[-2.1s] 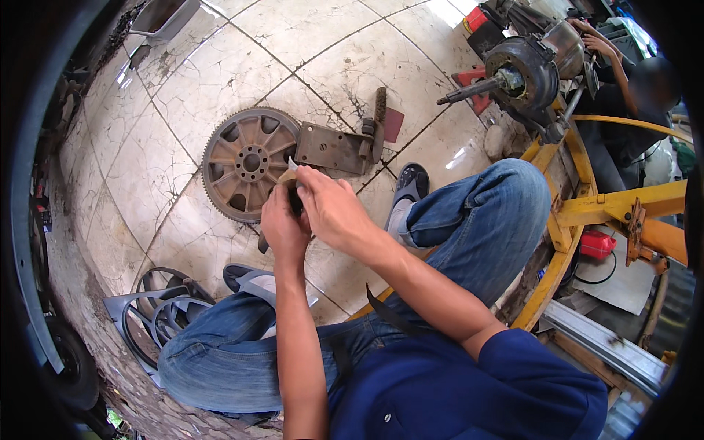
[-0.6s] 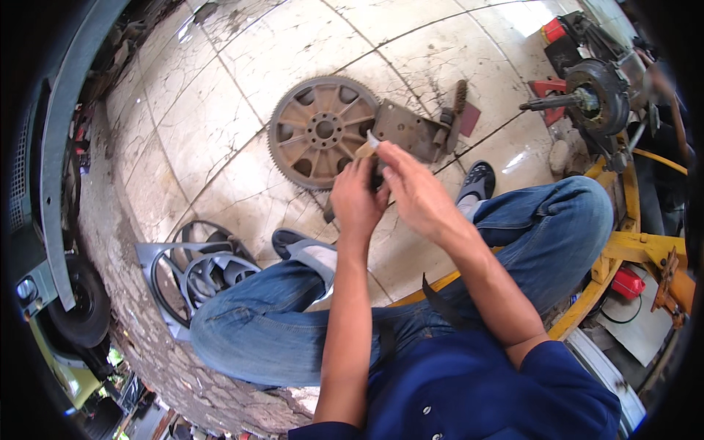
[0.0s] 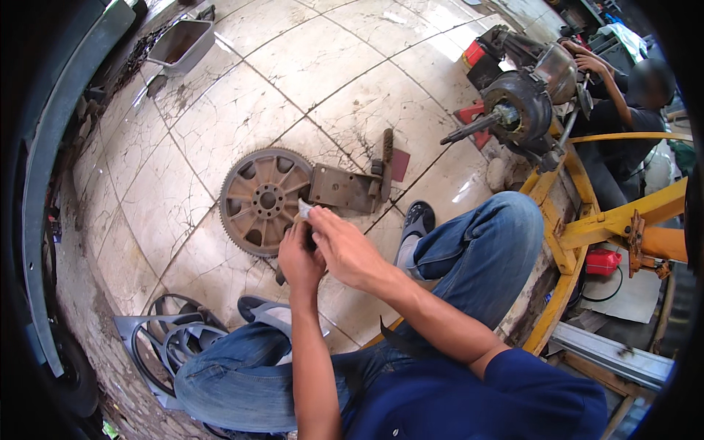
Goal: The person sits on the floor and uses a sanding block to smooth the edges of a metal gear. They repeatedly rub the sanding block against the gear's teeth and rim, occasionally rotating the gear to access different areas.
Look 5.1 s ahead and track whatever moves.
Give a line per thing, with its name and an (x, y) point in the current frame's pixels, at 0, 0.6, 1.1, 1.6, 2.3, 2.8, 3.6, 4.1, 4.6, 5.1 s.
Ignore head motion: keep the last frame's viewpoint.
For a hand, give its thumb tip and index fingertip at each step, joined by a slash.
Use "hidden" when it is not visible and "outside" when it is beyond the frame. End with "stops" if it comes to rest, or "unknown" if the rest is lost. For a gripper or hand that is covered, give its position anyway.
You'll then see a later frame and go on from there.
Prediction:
folded piece of sandpaper: (305, 209) (309, 206) (306, 204) (337, 206) (311, 212) (325, 212) (323, 207) (321, 214) (314, 213) (315, 204)
right hand: (317, 231)/(315, 209) (319, 223)/(316, 203) (320, 220)/(314, 203) (341, 214)/(336, 203) (330, 239)/(320, 214) (335, 228)/(329, 209) (332, 224)/(328, 205) (328, 234)/(322, 210) (321, 233)/(318, 211) (319, 223)/(319, 204)

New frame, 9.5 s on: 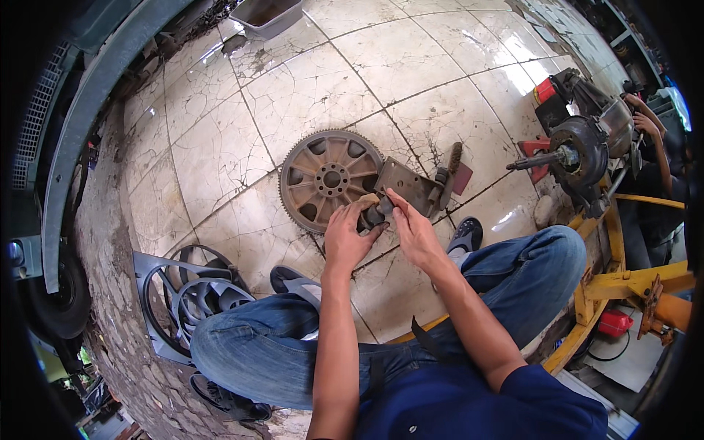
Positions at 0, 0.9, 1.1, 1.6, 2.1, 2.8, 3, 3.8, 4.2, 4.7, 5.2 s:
folded piece of sandpaper: (388, 192) (388, 191) (389, 188) (390, 187) (384, 191) (382, 184) (380, 188) (391, 178) (387, 184) (379, 176) (377, 180)
rusty metal mount with dark rubber block: (372, 212) (375, 208) (374, 208) (376, 204) (372, 207) (373, 204) (366, 209) (379, 196) (380, 203) (373, 204) (361, 202)
left hand: (384, 225)/(369, 203) (383, 220)/(369, 200) (383, 220)/(368, 200) (384, 216)/(375, 193) (382, 217)/(373, 198) (383, 216)/(371, 200) (378, 213)/(366, 198) (386, 205)/(381, 185) (384, 213)/(378, 191) (382, 216)/(376, 193) (374, 209)/(369, 192)
right hand: (396, 210)/(391, 191) (394, 210)/(391, 190) (395, 207)/(393, 187) (393, 211)/(392, 190) (389, 213)/(387, 194) (386, 207)/(384, 190) (383, 212)/(384, 191) (391, 191)/(390, 177) (386, 196)/(386, 181) (383, 199)/(384, 181) (378, 199)/(377, 180)

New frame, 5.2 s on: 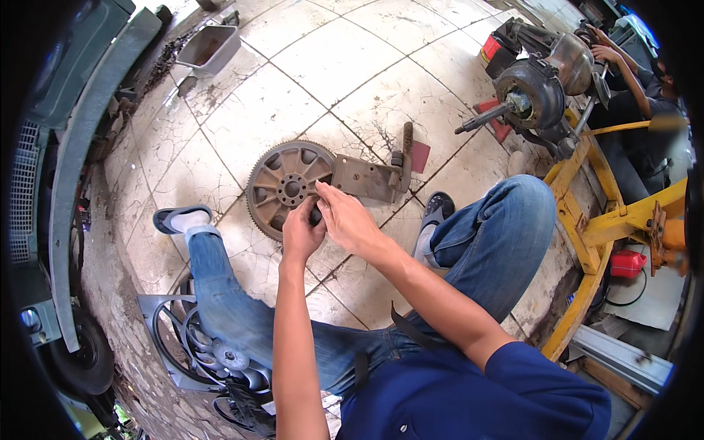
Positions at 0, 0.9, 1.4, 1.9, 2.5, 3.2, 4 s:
rusty metal mount with dark rubber block: (313, 209) (323, 211) (322, 217) (326, 211) (325, 217) (320, 214) (327, 209)
left hand: (327, 212)/(319, 197) (338, 216)/(327, 198) (334, 220)/(325, 204) (341, 222)/(331, 200) (339, 225)/(328, 206) (337, 220)/(322, 204) (343, 216)/(328, 199)

